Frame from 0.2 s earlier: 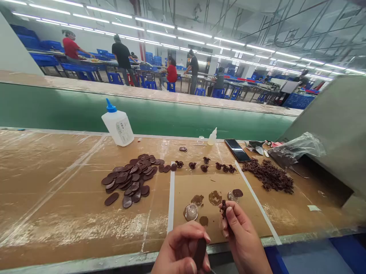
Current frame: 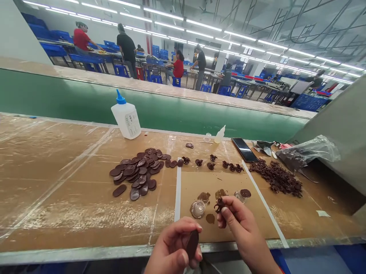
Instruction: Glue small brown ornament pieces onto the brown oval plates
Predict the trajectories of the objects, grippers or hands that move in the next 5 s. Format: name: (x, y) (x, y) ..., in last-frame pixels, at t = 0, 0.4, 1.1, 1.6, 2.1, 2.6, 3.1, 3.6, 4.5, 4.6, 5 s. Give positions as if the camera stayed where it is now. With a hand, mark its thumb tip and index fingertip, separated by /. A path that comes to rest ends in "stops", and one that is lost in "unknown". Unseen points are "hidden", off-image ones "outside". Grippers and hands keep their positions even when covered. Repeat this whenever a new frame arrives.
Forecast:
small brown horse ornament: (220, 204) (206, 206) (203, 209) (203, 208) (207, 203) (203, 205) (209, 202) (213, 204) (207, 208) stops
brown oval plate: (192, 244) (181, 244) (175, 239) (178, 235) (178, 235) (175, 236) (176, 235) (177, 233) (171, 237) (171, 238) (168, 238)
left hand: (185, 255)/(192, 229) (179, 260)/(182, 231) (172, 251)/(178, 226) (176, 245)/(178, 223) (176, 245)/(178, 224) (175, 246)/(175, 224) (175, 246)/(177, 225) (175, 240)/(178, 222) (171, 250)/(172, 227) (171, 251)/(172, 228) (169, 255)/(168, 227)
right hand: (222, 205)/(216, 206) (211, 209)/(204, 207) (210, 211)/(199, 211) (208, 213)/(200, 210) (208, 206)/(207, 212) (205, 210)/(203, 209) (210, 201)/(209, 212) (214, 200)/(210, 209) (209, 214)/(206, 212) stops

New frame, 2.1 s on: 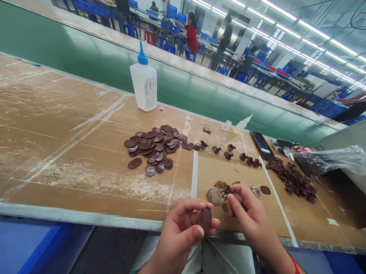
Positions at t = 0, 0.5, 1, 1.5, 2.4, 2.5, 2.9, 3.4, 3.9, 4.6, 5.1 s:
small brown horse ornament: (226, 191) (221, 192) (233, 191) (239, 194) (227, 196) (227, 196) (227, 196) (228, 197) (231, 198) (245, 220) (256, 246)
brown oval plate: (205, 220) (205, 221) (205, 220) (204, 218) (200, 221) (200, 222) (198, 222) (197, 222) (197, 222) (220, 233) (242, 248)
left hand: (204, 229)/(203, 208) (206, 231)/(203, 208) (205, 231)/(203, 209) (205, 225)/(203, 206) (202, 235)/(201, 211) (202, 236)/(201, 212) (200, 240)/(198, 210) (200, 241)/(198, 212) (200, 241)/(199, 211) (227, 255)/(221, 220) outside/(237, 234)
right hand: (229, 194)/(225, 199) (224, 197)/(220, 195) (235, 190)/(230, 201) (241, 190)/(233, 197) (229, 202)/(226, 199) (229, 202)/(226, 199) (227, 203)/(227, 198) (227, 203)/(228, 200) (230, 203)/(233, 204) (246, 218)/(241, 230) (257, 248)/(252, 244)

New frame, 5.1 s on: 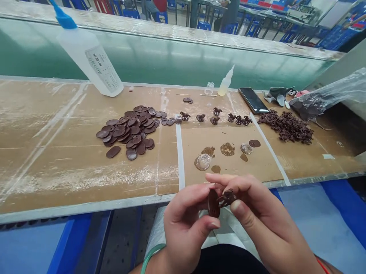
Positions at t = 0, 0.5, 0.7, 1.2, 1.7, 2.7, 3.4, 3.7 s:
small brown horse ornament: (226, 199) (229, 199) (229, 199) (228, 198) (224, 201) (236, 218) (236, 210) (236, 206)
brown oval plate: (213, 204) (217, 202) (218, 202) (218, 201) (215, 202) (226, 218) (225, 211) (225, 208)
left hand: (218, 225)/(208, 193) (221, 220)/(211, 191) (222, 221)/(212, 191) (222, 220)/(212, 190) (221, 223)/(211, 193) (239, 245)/(225, 208) unknown
right hand: (229, 200)/(222, 198) (228, 202)/(223, 200) (229, 202)/(222, 199) (229, 201)/(220, 196) (226, 207)/(214, 199) (232, 218)/(231, 209) unknown

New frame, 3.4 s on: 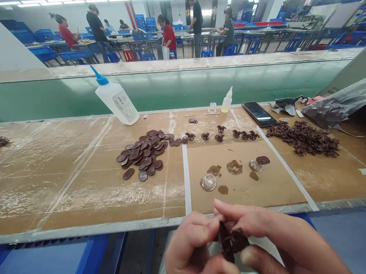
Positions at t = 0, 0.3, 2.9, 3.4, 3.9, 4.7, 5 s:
small brown horse ornament: (236, 240) (235, 236) hidden (255, 266) (253, 260) (254, 255) (250, 244)
brown oval plate: (225, 241) (224, 237) hidden (232, 256) (231, 252) (232, 248) (234, 243)

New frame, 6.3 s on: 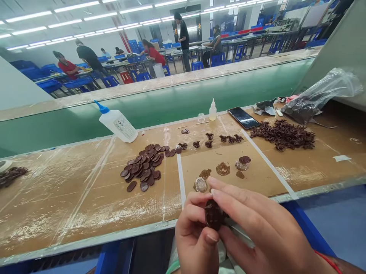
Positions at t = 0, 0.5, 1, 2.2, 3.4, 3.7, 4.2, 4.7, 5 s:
small brown horse ornament: (216, 213) (216, 211) (215, 225) (219, 246) (220, 247) (219, 243) (220, 234) (220, 228) (218, 217)
brown oval plate: (213, 217) (221, 219) (225, 235) (231, 258) (234, 260) (233, 257) (233, 247) (233, 240) (229, 227)
left hand: (211, 235)/(213, 227) (201, 225)/(216, 223) (185, 232)/(206, 220) outside/(221, 224) outside/(223, 230) outside/(220, 225) outside/(224, 219) outside/(222, 212) outside/(214, 204)
right hand: (223, 215)/(211, 200) (233, 214)/(214, 201) (236, 222)/(212, 217) (229, 244)/(216, 241) (256, 243)/(221, 245) (241, 240)/(212, 241) (243, 244)/(224, 232) (239, 234)/(219, 224) (237, 223)/(221, 214)

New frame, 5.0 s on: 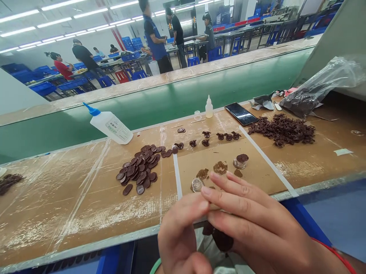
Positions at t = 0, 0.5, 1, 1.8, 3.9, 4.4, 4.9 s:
small brown horse ornament: (210, 228) (193, 202) (184, 186) (185, 150) stops
brown oval plate: (223, 240) (224, 238) (189, 188) (186, 153) stops
small brown horse ornament: hidden hidden hidden hidden (235, 171) (295, 157) (284, 148)
left hand: outside/(207, 213) (214, 225)/(213, 246) (178, 178)/(180, 192) (166, 152)/(169, 151) (235, 191)/(246, 185) unknown
right hand: (231, 235)/(214, 225) (226, 231)/(207, 217) (269, 203)/(266, 185) (280, 156)/(275, 152) (231, 172)/(222, 159) (279, 159)/(277, 147) (269, 151)/(275, 138)

